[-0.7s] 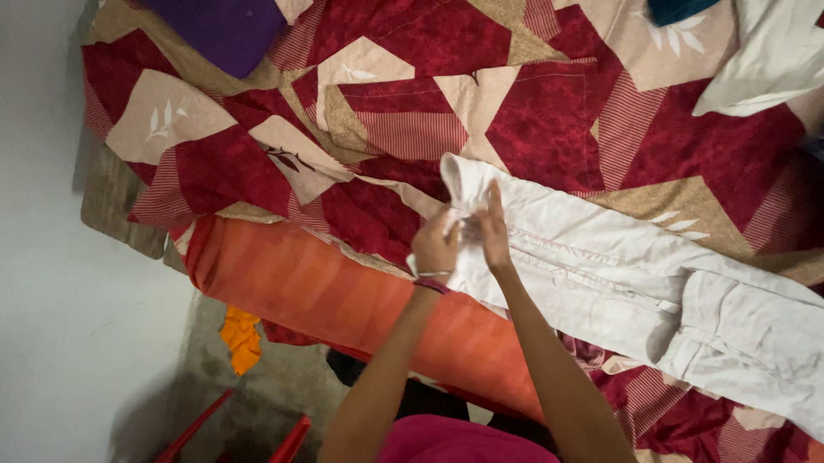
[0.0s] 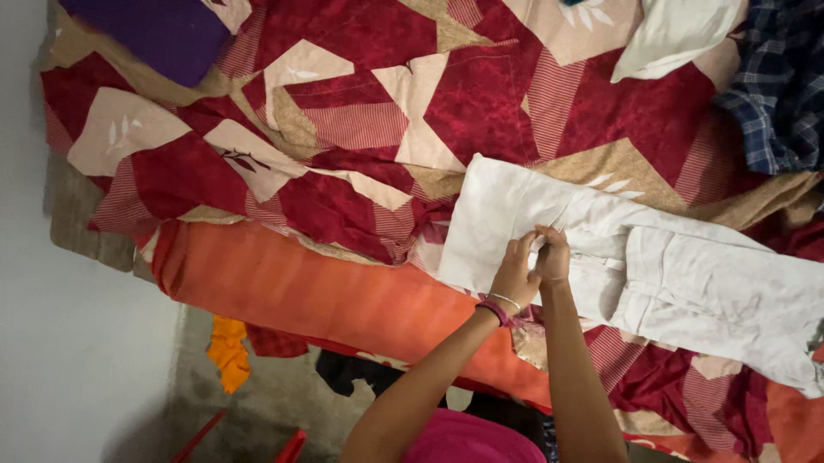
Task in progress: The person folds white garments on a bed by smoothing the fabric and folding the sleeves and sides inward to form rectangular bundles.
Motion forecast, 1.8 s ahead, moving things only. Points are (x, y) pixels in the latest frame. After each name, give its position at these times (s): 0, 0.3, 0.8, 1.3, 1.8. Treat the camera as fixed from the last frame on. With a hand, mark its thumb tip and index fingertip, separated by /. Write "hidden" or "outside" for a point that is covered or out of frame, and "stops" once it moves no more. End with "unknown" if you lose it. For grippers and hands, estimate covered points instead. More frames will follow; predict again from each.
left hand: (532, 273)/(532, 233) (539, 264)/(532, 240) (498, 226)/(505, 196) (504, 236)/(485, 200) (478, 268)/(461, 232)
right hand: (546, 229)/(540, 227) (565, 233)/(576, 218) (506, 221)/(523, 195) (510, 225)/(545, 206) (509, 268)/(545, 246)

